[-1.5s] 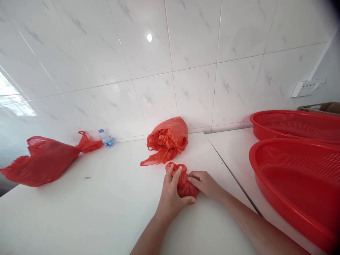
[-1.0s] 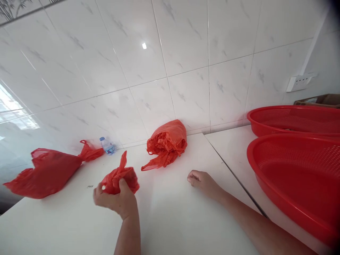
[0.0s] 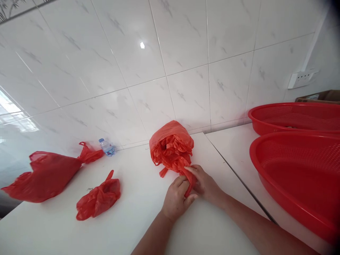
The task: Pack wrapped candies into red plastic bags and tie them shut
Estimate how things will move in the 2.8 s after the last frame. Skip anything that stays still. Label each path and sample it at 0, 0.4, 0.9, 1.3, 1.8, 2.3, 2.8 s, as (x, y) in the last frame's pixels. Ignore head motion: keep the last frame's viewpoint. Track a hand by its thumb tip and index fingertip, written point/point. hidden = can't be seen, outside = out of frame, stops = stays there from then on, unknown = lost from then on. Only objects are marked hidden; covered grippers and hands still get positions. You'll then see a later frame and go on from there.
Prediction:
red plastic bag for candies: (186, 176) (192, 162) (191, 165) (187, 180) (190, 213) (175, 193) (167, 194)
left hand: (194, 192)/(194, 187) (178, 178)/(177, 173) (195, 186)/(195, 172) unknown
right hand: (191, 182)/(185, 168) (204, 160)/(197, 160) (204, 159)/(197, 162) (200, 179)/(197, 180) (199, 180)/(194, 174) (201, 174)/(204, 182) (196, 200)/(184, 185)

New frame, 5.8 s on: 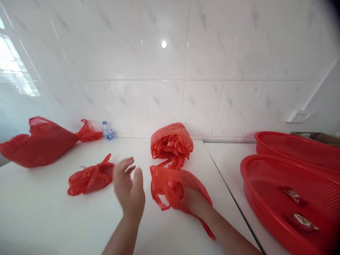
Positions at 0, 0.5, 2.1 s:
red plastic bag for candies: (175, 193) (170, 194) (184, 193)
left hand: (141, 173)/(134, 166) (160, 189)/(168, 175) (168, 195)/(174, 191)

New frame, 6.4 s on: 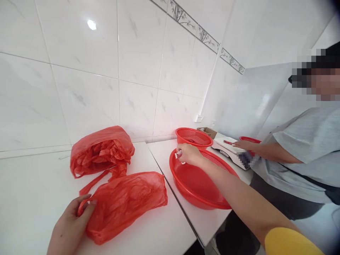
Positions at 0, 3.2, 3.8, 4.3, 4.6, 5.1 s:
red plastic bag for candies: (126, 203) (131, 200) (113, 187) (113, 202) (110, 209) (107, 200)
bunch of red wrapped candies: (180, 155) (120, 203) hidden hidden hidden hidden
left hand: (95, 199)/(92, 197) (86, 201)/(89, 202) (35, 147)/(40, 141) (37, 235)/(22, 220) (94, 203)/(98, 186) (73, 203)/(84, 189)
right hand: (181, 161)/(177, 157) (157, 201)/(162, 179) (165, 146)/(160, 140) (148, 216)/(158, 173) (115, 200)/(115, 189) (128, 179)/(127, 174)

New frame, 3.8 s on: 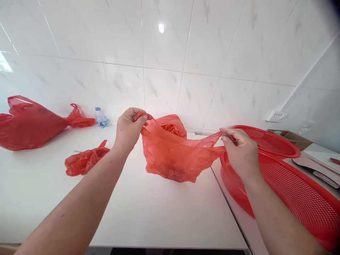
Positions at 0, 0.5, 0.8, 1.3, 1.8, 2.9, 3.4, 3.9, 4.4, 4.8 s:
red plastic bag for candies: (178, 156) (173, 168) (172, 171) (168, 165) (169, 168) (172, 174) (174, 181) stops
left hand: (146, 117)/(146, 114) (140, 166)/(133, 156) (164, 162)/(164, 153) (152, 158)/(156, 152) (148, 158)/(147, 154) (163, 155)/(163, 159) (173, 164)/(171, 158) (167, 160)/(167, 165) (165, 158)/(164, 164) (164, 157)/(162, 161)
right hand: (228, 136)/(222, 129) (199, 191)/(210, 161) (176, 166)/(175, 159) (182, 157)/(181, 153) (191, 152)/(188, 150) (182, 154)/(172, 158) (171, 162)/(174, 165) (176, 163)/(175, 168) (184, 155)/(175, 169) (173, 168)/(169, 156)

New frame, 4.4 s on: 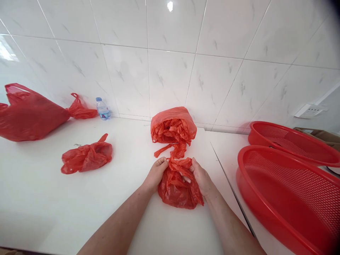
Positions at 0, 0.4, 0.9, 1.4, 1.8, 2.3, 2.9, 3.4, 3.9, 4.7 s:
red plastic bag for candies: (179, 185) (178, 186) (178, 186) (181, 187) (182, 185) (179, 186) (178, 175) (176, 169) (181, 177) (106, 159)
left hand: (171, 159)/(168, 166) (169, 158)/(167, 162) (177, 166)/(174, 168) (179, 174)/(179, 176) (174, 170)/(175, 169) (170, 170)/(173, 167) (160, 156)/(160, 156) (145, 153)/(142, 152) unknown
right hand: (194, 157)/(183, 174) (179, 173)/(175, 158) (181, 169)/(179, 169) (185, 168)/(183, 161) (195, 162)/(194, 159) (188, 166)/(184, 160) (209, 153)/(208, 152) (212, 153)/(212, 156) (183, 167)/(180, 163) (182, 164)/(180, 163)

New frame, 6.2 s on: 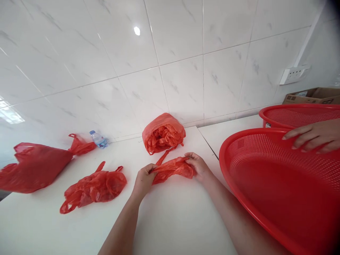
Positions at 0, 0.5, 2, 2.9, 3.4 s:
empty red plastic bag: (173, 169) (160, 166) (171, 171) (173, 178) (165, 174)
left hand: (157, 173)/(161, 172) (155, 168)/(157, 168) (171, 181)/(168, 169) (160, 178)/(153, 163) (147, 178)/(147, 165)
right hand: (185, 161)/(186, 156) (168, 172)/(168, 166) (167, 171)/(168, 170) (185, 160)/(187, 160) (193, 164)/(190, 154)

